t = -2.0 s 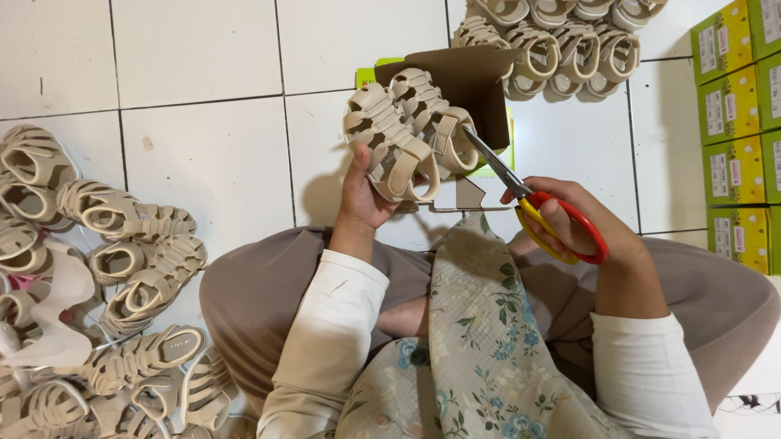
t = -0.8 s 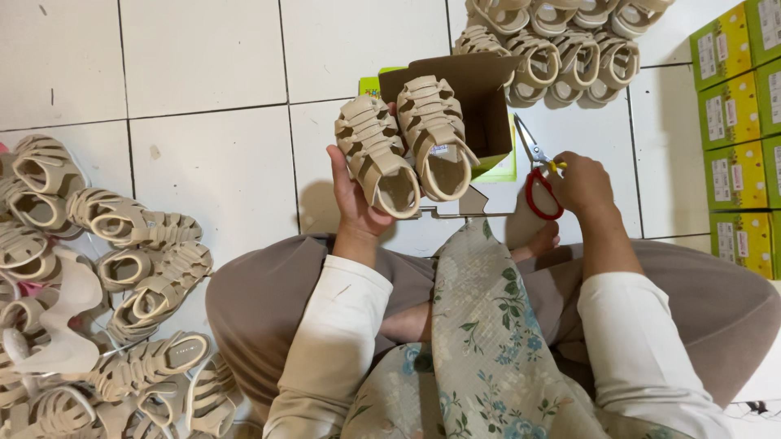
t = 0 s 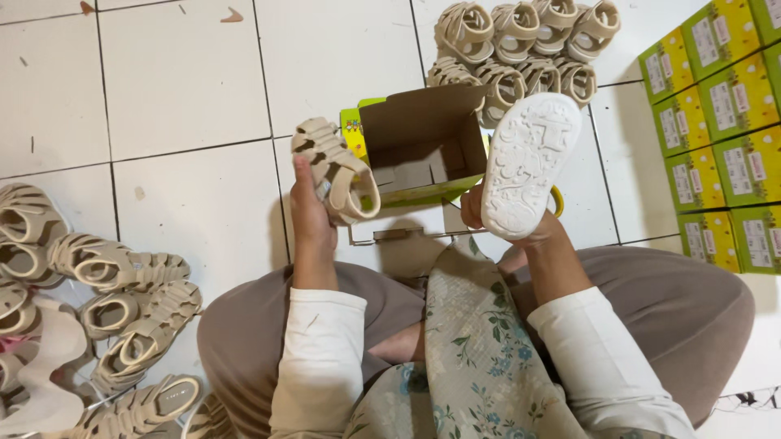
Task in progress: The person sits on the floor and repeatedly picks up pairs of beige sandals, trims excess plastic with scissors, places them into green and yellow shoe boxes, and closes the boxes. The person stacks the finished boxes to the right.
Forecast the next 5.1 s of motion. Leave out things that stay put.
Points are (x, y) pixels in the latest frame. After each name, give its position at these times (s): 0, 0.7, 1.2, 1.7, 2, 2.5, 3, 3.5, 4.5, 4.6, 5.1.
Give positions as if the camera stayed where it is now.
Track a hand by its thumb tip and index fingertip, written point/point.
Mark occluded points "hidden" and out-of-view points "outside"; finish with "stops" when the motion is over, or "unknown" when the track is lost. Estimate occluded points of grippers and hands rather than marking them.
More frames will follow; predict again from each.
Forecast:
beige sandal: (530, 165) (418, 135) (382, 138) (397, 152) (417, 134) (401, 138) (408, 148) (433, 139) stops
beige sandal: (336, 168) (413, 211) (340, 173) (360, 180) (384, 194) (415, 193) (417, 207) (402, 167) (426, 156) (424, 156) (425, 169)
green and yellow shoe box: (421, 146) (421, 146) (421, 146) (421, 146) (421, 146) (421, 146) (421, 146) (421, 146) (416, 132) (414, 132) (417, 141)
left hand: (299, 160)/(329, 148) (424, 232)/(401, 185) (287, 171)/(337, 131) (308, 173)/(356, 142) (348, 187)/(382, 148) (424, 207)/(395, 171) (428, 222)/(401, 187) (355, 153)/(385, 154) (399, 192)/(372, 125) (400, 191)/(371, 123) (390, 179)/(376, 128)
right hand: (490, 197)/(480, 191) (449, 129)/(463, 129) (431, 168)/(437, 133) (410, 179)/(419, 132) (447, 144)/(448, 131) (429, 148)/(428, 132) (423, 148)/(417, 140) (440, 163)/(420, 169) (454, 174)/(432, 140) (453, 175)/(429, 142) (453, 180)/(433, 153)

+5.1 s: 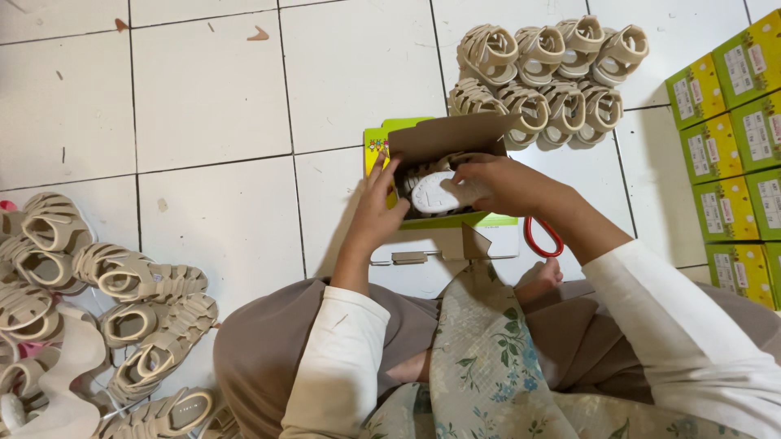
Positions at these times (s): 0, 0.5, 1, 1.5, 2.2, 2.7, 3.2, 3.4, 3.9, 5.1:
green and yellow shoe box: (445, 177) (457, 174) (468, 173) (479, 178) (461, 179) (462, 182) (536, 170) outside outside outside
left hand: (411, 204)/(400, 153) (413, 202)/(398, 164) (418, 209)/(413, 196) (431, 213)/(422, 174) (458, 218)/(450, 168) (454, 228)/(451, 163) (514, 256)/(475, 188) (478, 241)/(440, 187) (420, 223)/(390, 195) (412, 253)/(390, 231)
right hand: (476, 208)/(456, 181) (498, 190)/(489, 178) (502, 200)/(498, 180) (499, 211)/(500, 157) (476, 220)/(470, 165) (472, 227)/(472, 172) (556, 224)/(562, 191) outside outside (519, 232)/(527, 209)

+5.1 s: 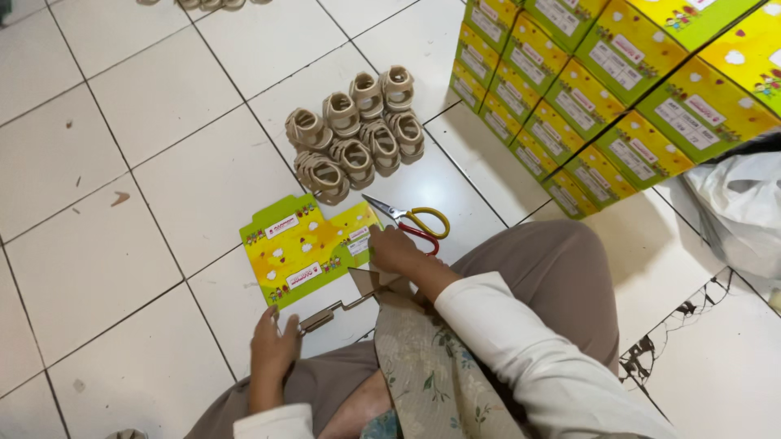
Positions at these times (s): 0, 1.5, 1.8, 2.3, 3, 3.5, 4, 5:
green and yellow shoe box: (315, 256) (297, 269) (293, 266) (303, 262) (305, 265) (310, 268) (280, 259) (281, 245)
left hand: (294, 315)/(273, 305) (313, 313)/(309, 328) (278, 287)/(220, 259) (286, 280)/(235, 269) (282, 276)/(244, 262) (285, 281)/(252, 263) (273, 283)/(230, 259) (256, 262)/(249, 247)
right hand: (376, 252)/(375, 231) (268, 247)/(253, 251) (254, 259)/(250, 250) (338, 219)/(327, 205) (316, 241)/(320, 216) (319, 257)/(327, 228) (320, 262)/(317, 253) (393, 185)/(398, 178)

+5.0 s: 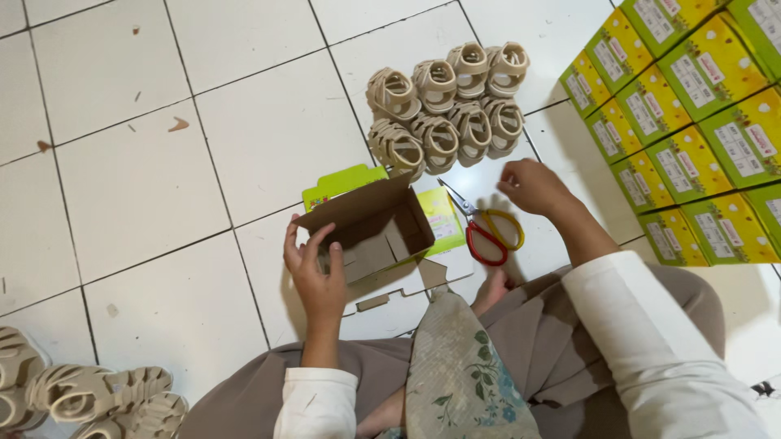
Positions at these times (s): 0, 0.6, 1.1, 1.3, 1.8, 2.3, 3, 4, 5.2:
beige sandal: (471, 132) (483, 138) (490, 175) (501, 173) (395, 268) (360, 272) (398, 288) (362, 264) (388, 299)
beige sandal: (503, 126) (518, 126) (517, 182) (517, 211) (517, 211) (517, 211) (502, 201) (394, 290) (359, 265)
left hand: (338, 245)/(334, 226) (348, 241)/(328, 225) (343, 256)/(328, 236) (345, 268)/(335, 250) (356, 288)/(386, 250) (298, 279)/(366, 246) (353, 275)/(396, 266) (307, 290)/(349, 241) (314, 296)/(333, 245)
right hand: (494, 187)/(500, 179) (497, 166)/(507, 149) (511, 181)/(522, 163) (512, 195)/(521, 176) (405, 318)/(411, 289) (405, 341)/(397, 325) (499, 225)/(507, 212) (445, 283)/(438, 266) (390, 294)/(394, 277)

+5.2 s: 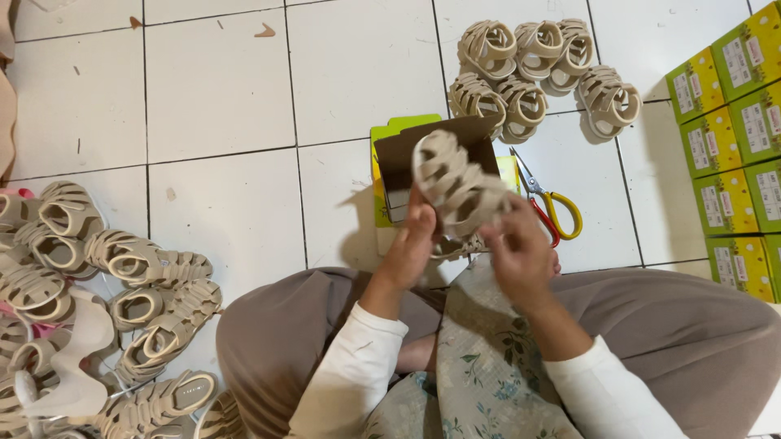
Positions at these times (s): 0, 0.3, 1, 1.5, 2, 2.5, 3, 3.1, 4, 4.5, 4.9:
green and yellow shoe box: (427, 165) (433, 171) (433, 172) (444, 172) stops
beige sandal: (458, 246) (458, 246) (458, 246) (468, 236) (469, 238) (468, 237) (468, 238) (468, 237) (481, 205) (465, 168) (453, 186)
beige sandal: (461, 185) (443, 172) (429, 177) (442, 177) stops
left hand: (408, 204)/(427, 167) (398, 190)/(382, 157) (411, 202)/(391, 154) (467, 250)/(469, 224) (463, 261)/(472, 225) (462, 262)/(465, 221) (460, 263)/(463, 220) (459, 264)/(463, 220) (482, 229)/(468, 188) (412, 207)/(401, 156) (415, 207)/(402, 151)
right hand: (476, 225)/(482, 211) (470, 191)/(467, 179) (471, 176)/(469, 170) (517, 263)/(520, 244) (505, 248)/(507, 233) (502, 249)/(502, 235) (501, 249)/(502, 235) (501, 248)/(502, 235) (497, 243)/(490, 198) (494, 194)/(484, 147) (485, 204)/(455, 176)

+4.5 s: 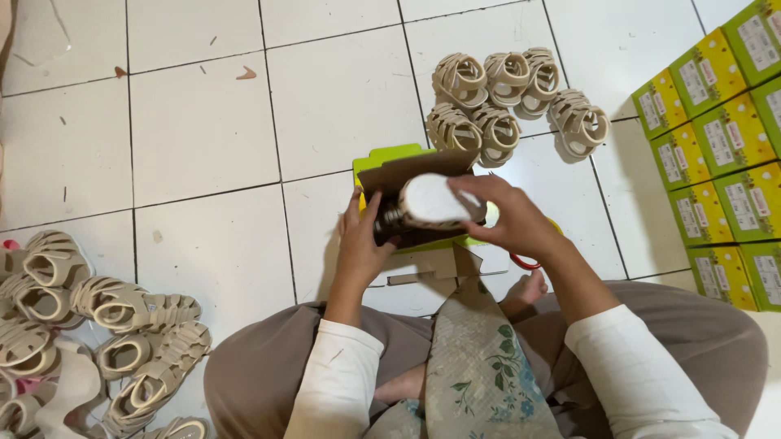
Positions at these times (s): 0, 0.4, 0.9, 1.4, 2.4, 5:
beige sandal: (439, 202) (430, 218) (432, 223) (432, 223) hidden hidden
left hand: (393, 240)/(379, 192) (396, 240)/(379, 187) (374, 233)/(365, 206) (397, 245)/(389, 227) (431, 247)/(417, 198) (431, 255)/(423, 232)
right hand: (468, 226)/(455, 182) (463, 234)/(432, 209) (485, 210)/(480, 193) (468, 231)/(467, 212) (445, 247)/(433, 199) unknown

